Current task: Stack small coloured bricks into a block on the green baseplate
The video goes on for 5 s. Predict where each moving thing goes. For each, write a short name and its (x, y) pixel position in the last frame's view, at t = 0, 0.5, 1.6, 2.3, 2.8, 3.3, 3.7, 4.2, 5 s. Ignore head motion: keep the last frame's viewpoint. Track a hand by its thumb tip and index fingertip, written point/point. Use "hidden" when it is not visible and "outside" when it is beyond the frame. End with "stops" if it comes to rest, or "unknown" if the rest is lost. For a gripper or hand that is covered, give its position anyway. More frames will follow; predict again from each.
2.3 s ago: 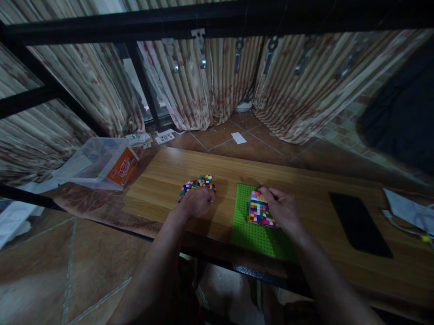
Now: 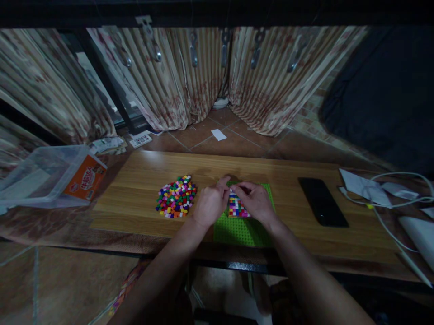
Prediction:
left hand: (229, 191)/(231, 177) (229, 191)/(231, 177) (226, 188)/(223, 180) (228, 188)/(222, 180) (226, 186)/(220, 179) (225, 186)/(220, 178) (229, 187)/(225, 181) (236, 189)/(232, 187) (231, 186)/(235, 188)
right hand: (233, 187)/(232, 190) (231, 187)/(230, 191) (305, 198)/(332, 197) (305, 198)/(330, 194) unknown

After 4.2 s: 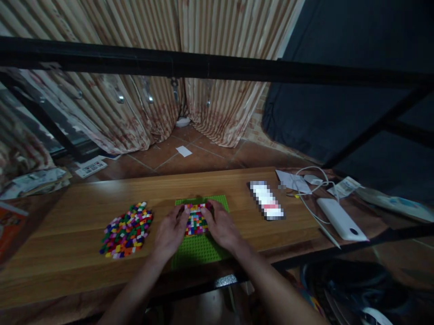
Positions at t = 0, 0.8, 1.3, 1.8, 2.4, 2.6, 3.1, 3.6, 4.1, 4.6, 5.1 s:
left hand: (189, 209)/(189, 207) (186, 207)/(191, 207) (184, 206)/(190, 209) (187, 206)/(187, 209) (164, 210)/(169, 209) (138, 220)/(147, 218) (148, 223)/(152, 219) (154, 219)/(158, 220) (181, 213)/(185, 211) (182, 211)/(184, 210) (183, 212)/(182, 202)
right hand: (203, 208)/(206, 201) (201, 207)/(203, 200) (202, 202)/(198, 203) (198, 204)/(195, 207) (197, 204)/(196, 205) (197, 204)/(198, 203) (196, 206)/(197, 203) (196, 206)/(197, 203) (197, 205)/(196, 203) (196, 206)/(195, 202) (187, 205)/(188, 202)

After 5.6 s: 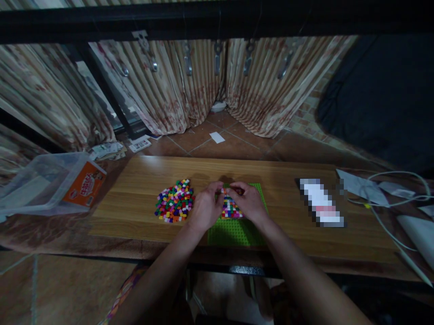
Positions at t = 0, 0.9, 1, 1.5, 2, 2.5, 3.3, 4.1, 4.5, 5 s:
small red brick: hidden (189, 198) (192, 197) (205, 192) (224, 193) (229, 192) (228, 190) hidden hidden (227, 191)
left hand: (222, 194)/(225, 184) (189, 199)/(192, 199) (191, 200)/(193, 201) (206, 192)/(207, 195) (226, 196)/(228, 194) (216, 191)/(219, 189) (226, 189)/(228, 191) (226, 189)/(229, 191) (225, 189)/(228, 190) (224, 185)/(227, 192)

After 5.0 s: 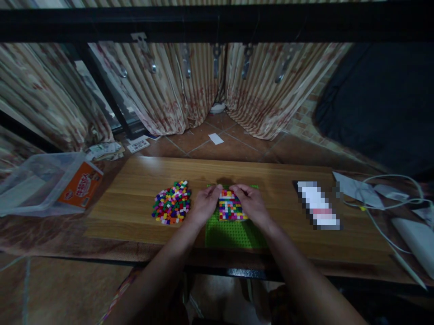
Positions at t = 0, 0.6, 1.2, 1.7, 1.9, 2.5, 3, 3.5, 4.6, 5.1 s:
small blue brick: hidden hidden hidden (214, 188) (224, 192) (229, 192) (229, 192) hidden hidden hidden
left hand: (221, 187)/(225, 194) (201, 189)/(206, 188) (186, 195)/(190, 193) (213, 193)/(216, 186) (223, 196)/(223, 183) (221, 197)/(223, 187) (212, 197)/(219, 190) (215, 199)/(224, 192) (214, 195)/(215, 182) (225, 196)/(223, 182)
right hand: (232, 187)/(227, 190) (231, 193)/(228, 193) (231, 193)/(228, 193) (232, 189)/(229, 185) (228, 194)/(225, 193) (233, 191)/(230, 192) (231, 191)/(227, 193) (229, 191)/(226, 194) (235, 187)/(230, 185) (227, 196)/(220, 191)

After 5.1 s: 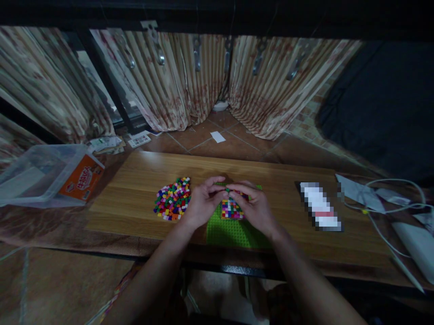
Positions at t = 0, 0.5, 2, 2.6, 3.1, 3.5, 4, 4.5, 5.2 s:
small white brick: hidden hidden hidden hidden (225, 184) (215, 183) (201, 190) (192, 184) hidden
left hand: (229, 194)/(227, 180) (218, 188)/(219, 180) (219, 193)/(223, 189) (189, 182)/(190, 181) (224, 185)/(224, 183) (217, 184)/(218, 184) (202, 194)/(207, 197) (185, 188)/(188, 185) (219, 186)/(219, 190)
right hand: (231, 193)/(224, 189) (239, 190)/(234, 191) (229, 194)/(230, 190) (240, 185)/(238, 185) (237, 189)/(236, 183) (242, 187)/(237, 184) (241, 188)/(235, 187) (238, 191)/(233, 190) (238, 191)/(234, 186)

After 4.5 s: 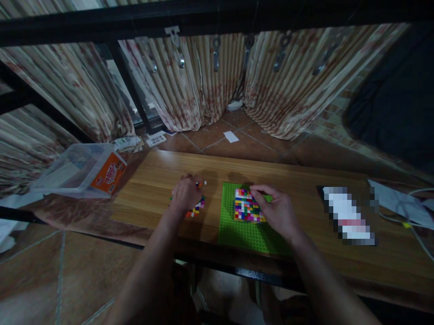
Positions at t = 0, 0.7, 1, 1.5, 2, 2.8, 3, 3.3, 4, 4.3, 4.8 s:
small white brick: hidden (233, 185) (244, 191) (254, 189) (250, 192) (246, 191) hidden hidden hidden hidden hidden
small pink brick: hidden hidden hidden hidden hidden hidden hidden hidden (201, 201) (205, 198) (211, 195)
left hand: (199, 187)/(202, 183) (233, 186)/(233, 190) (248, 193)/(242, 201) (245, 183)/(241, 196) (239, 189)/(242, 189) (238, 191)/(244, 191) (239, 191)/(243, 191) (223, 189)/(226, 192) (200, 205)/(204, 207) (205, 202)/(207, 202) (211, 199)/(212, 202)
right hand: (253, 192)/(248, 191) (254, 192)/(249, 187) (246, 197)/(241, 195) (257, 191)/(254, 191) (253, 191)/(248, 192) (248, 192)/(246, 192) (248, 193)/(246, 192) (251, 192)/(249, 188) (258, 188)/(255, 188) stops

